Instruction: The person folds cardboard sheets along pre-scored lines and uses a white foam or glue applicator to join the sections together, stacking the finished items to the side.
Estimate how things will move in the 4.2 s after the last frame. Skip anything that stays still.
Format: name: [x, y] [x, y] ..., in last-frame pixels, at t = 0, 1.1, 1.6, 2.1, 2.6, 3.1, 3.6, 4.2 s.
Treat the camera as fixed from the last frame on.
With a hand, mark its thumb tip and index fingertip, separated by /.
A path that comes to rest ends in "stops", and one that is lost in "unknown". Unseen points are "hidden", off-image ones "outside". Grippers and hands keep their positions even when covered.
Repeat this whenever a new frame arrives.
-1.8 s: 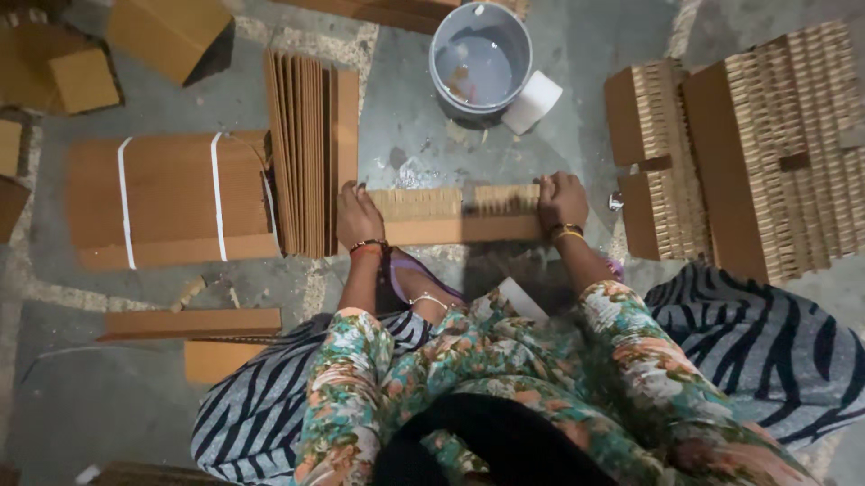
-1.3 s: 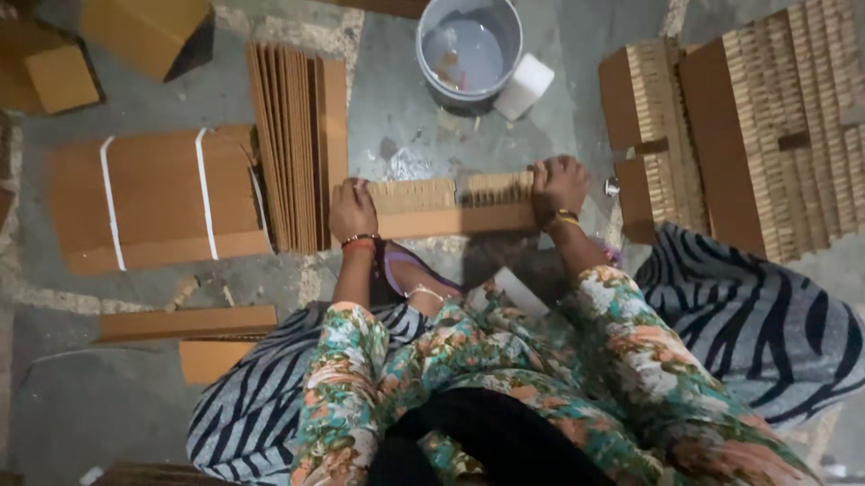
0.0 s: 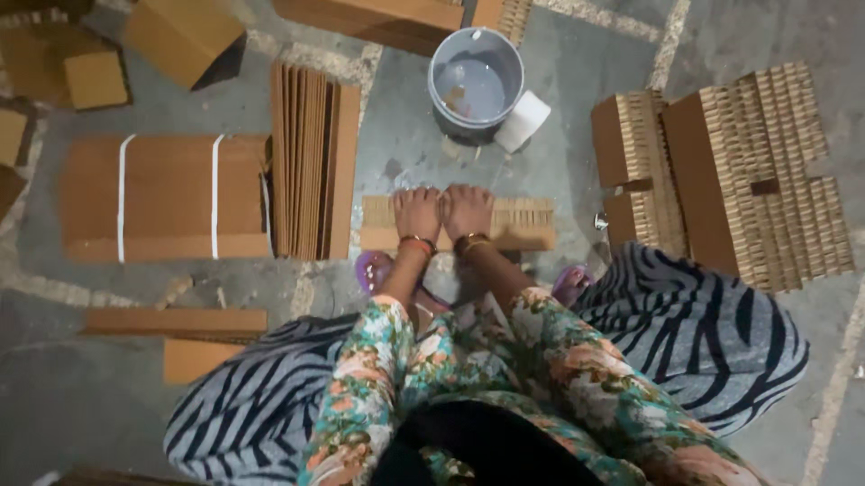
left hand: [439, 196]/[433, 195] [349, 196]/[345, 195] [399, 205]/[402, 194] [422, 191]/[415, 187] [437, 200]/[421, 190] [381, 204]/[374, 199] [377, 189]/[374, 185] [385, 201]/[381, 186]
right hand: [444, 197]/[449, 192] [537, 190]/[539, 194] [469, 201]/[477, 194] [441, 193]/[447, 188] [447, 198]/[452, 193] [528, 183]/[537, 181] [527, 176]/[531, 185] [518, 186]/[525, 186]

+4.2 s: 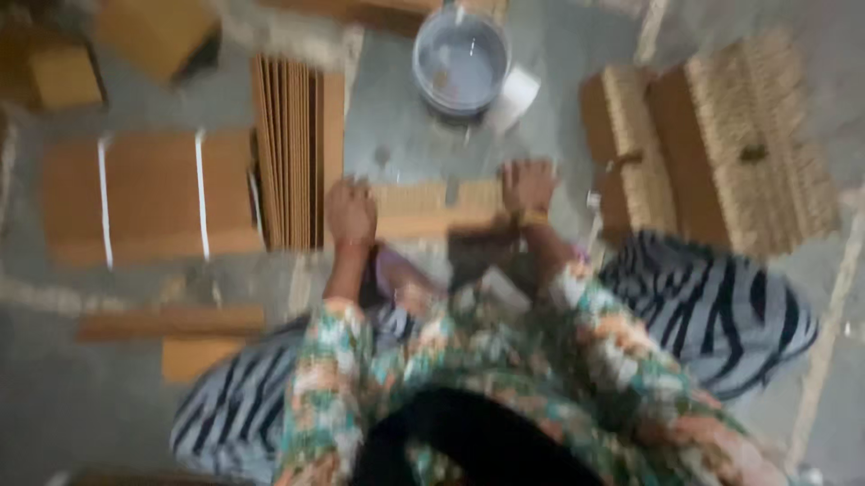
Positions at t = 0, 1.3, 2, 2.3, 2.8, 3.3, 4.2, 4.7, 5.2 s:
long folded cardboard strip with honeycomb insert: [439, 209] [446, 206] [449, 212] [447, 215] [457, 193] [446, 207] [446, 209] [447, 212] [447, 219]
left hand: [372, 197]/[365, 182] [401, 197]/[396, 185] [355, 185]/[351, 186] [359, 190]/[356, 193] [308, 174]/[345, 178] [333, 184]/[344, 195] [363, 189]/[346, 181] [426, 172]/[421, 188] [427, 179]/[424, 190]
right hand: [505, 169]/[512, 168] [409, 195]/[408, 185] [535, 168]/[536, 177] [533, 168]/[535, 177] [572, 146]/[558, 153] [550, 161]/[546, 179] [531, 168]/[535, 170] [428, 170]/[434, 174] [431, 185]/[435, 178]

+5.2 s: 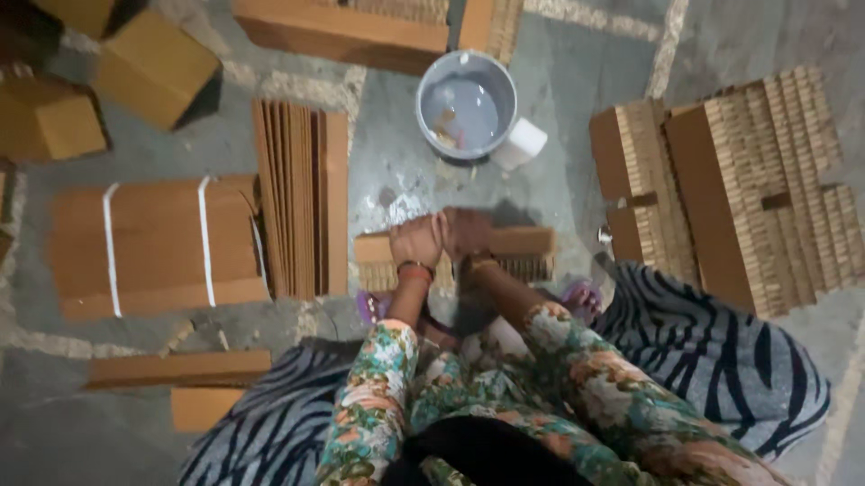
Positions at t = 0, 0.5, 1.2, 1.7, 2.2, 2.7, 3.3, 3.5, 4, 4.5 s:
long folded cardboard strip with honeycomb insert: [454, 257] [439, 258] [440, 255] [439, 256] [452, 261] [455, 252] [446, 259] [446, 254] [451, 254] [438, 247]
left hand: [435, 217]/[431, 227] [384, 217]/[378, 226] [346, 222]/[346, 228] [377, 222]/[374, 225] [435, 226]/[430, 230] [436, 214]/[432, 225] [343, 230]/[342, 229] [345, 225]/[351, 227] [355, 221]/[359, 224] [418, 211]/[414, 218]
right hand: [439, 222]/[443, 214] [483, 211]/[487, 213] [523, 207]/[528, 215] [494, 221]/[497, 225] [436, 227]/[443, 228] [438, 215]/[444, 220] [523, 200]/[526, 204] [525, 201]/[530, 210] [525, 196]/[525, 206] [436, 210]/[442, 216]

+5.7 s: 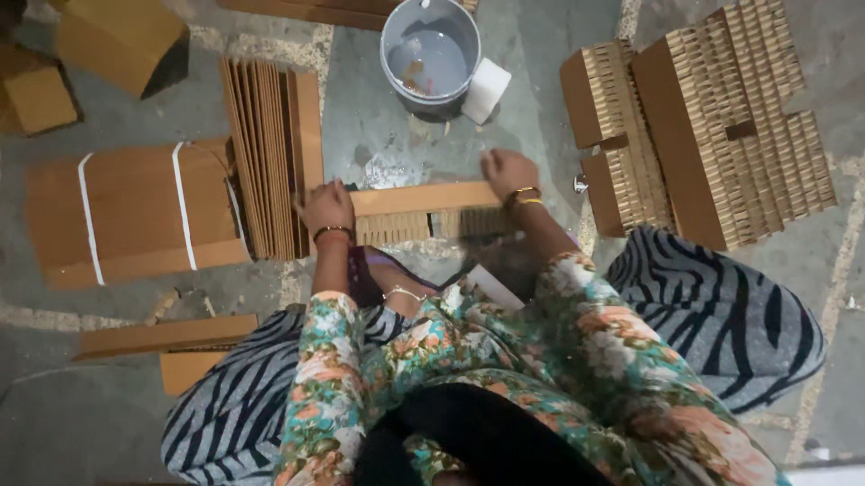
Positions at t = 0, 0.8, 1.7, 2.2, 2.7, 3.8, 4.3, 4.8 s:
long folded cardboard strip with honeycomb insert: [424, 211] [433, 211] [427, 209] [433, 209] [432, 203] [413, 222] [408, 221] [414, 213]
left hand: [339, 182]/[336, 188] [340, 189]/[337, 195] [412, 244]/[394, 184] [419, 243]/[396, 187] [416, 230]/[398, 178] [367, 258]/[346, 206] [387, 253]/[356, 202] [385, 244]/[364, 191]
right hand: [483, 158]/[488, 166] [513, 139]/[509, 155] [456, 204]/[464, 166] [412, 247]/[405, 186] [422, 237]/[411, 179] [461, 236]/[455, 186] [407, 247]/[398, 197] [404, 249]/[392, 191]

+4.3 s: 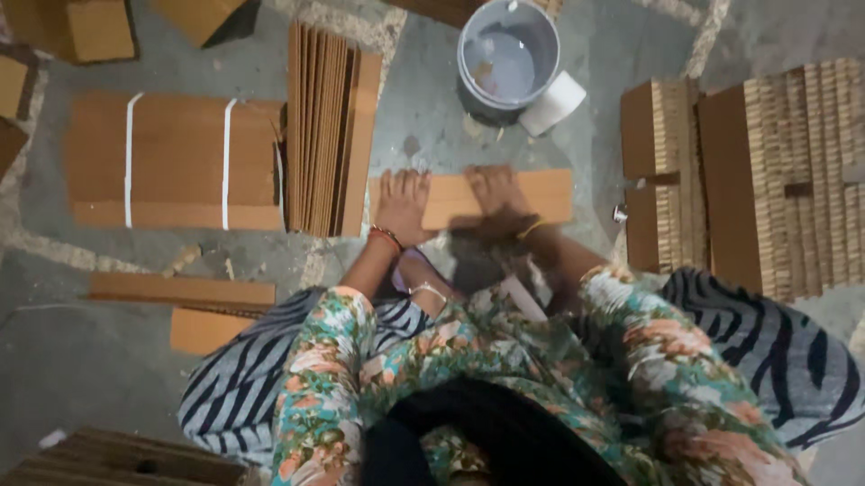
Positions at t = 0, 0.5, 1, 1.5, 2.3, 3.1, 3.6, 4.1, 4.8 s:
long folded cardboard strip with honeycomb insert: [470, 200] [477, 193] [475, 196] [481, 193] [487, 190] [477, 190] [484, 182] [478, 187] [475, 189]
left hand: [441, 227]/[424, 170] [443, 217]/[437, 160] [454, 228]/[434, 166] [448, 223]/[425, 163] [448, 219]/[430, 158] [459, 209]/[459, 154] [460, 213]/[459, 148] [438, 208]/[423, 151] [435, 213]/[421, 153]
right hand: [463, 226]/[467, 173] [456, 227]/[457, 169] [450, 226]/[457, 166] [532, 198]/[534, 159] [524, 212]/[537, 163] [472, 221]/[476, 168] [479, 205]/[488, 158] [535, 202]/[532, 156] [521, 206]/[528, 160]

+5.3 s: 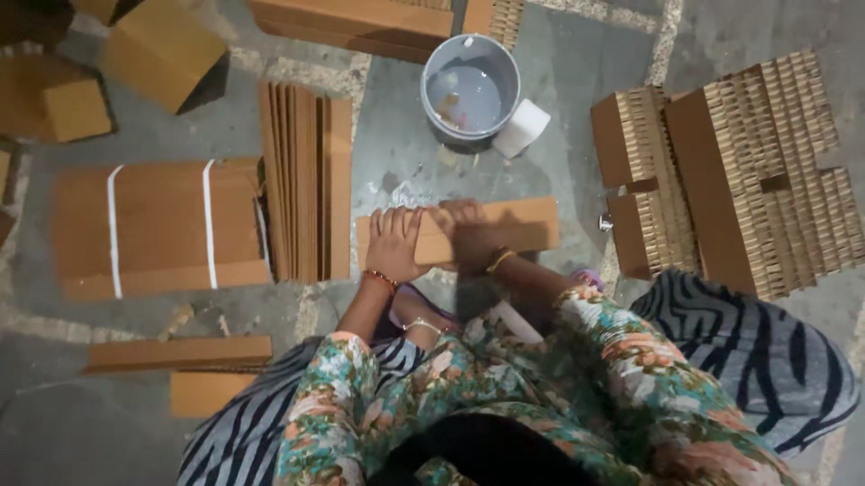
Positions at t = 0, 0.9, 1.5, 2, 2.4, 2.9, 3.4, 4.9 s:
long folded cardboard strip with honeycomb insert: [457, 234] [465, 225] [482, 225] [478, 225] [472, 224] [460, 230] [456, 230] [451, 231]
left hand: [431, 260]/[417, 206] [439, 262]/[425, 204] [449, 252]/[433, 203] [445, 253]/[428, 201] [448, 256]/[425, 202] [446, 260]/[428, 206] [445, 260]/[422, 202] [404, 252]/[397, 200]
right hand: [442, 265]/[437, 209] [452, 261]/[447, 204] [536, 225]/[535, 191] [543, 216]/[540, 192] [486, 249]/[490, 193] [439, 264]/[444, 203] [434, 260]/[438, 200] [497, 260]/[505, 199]

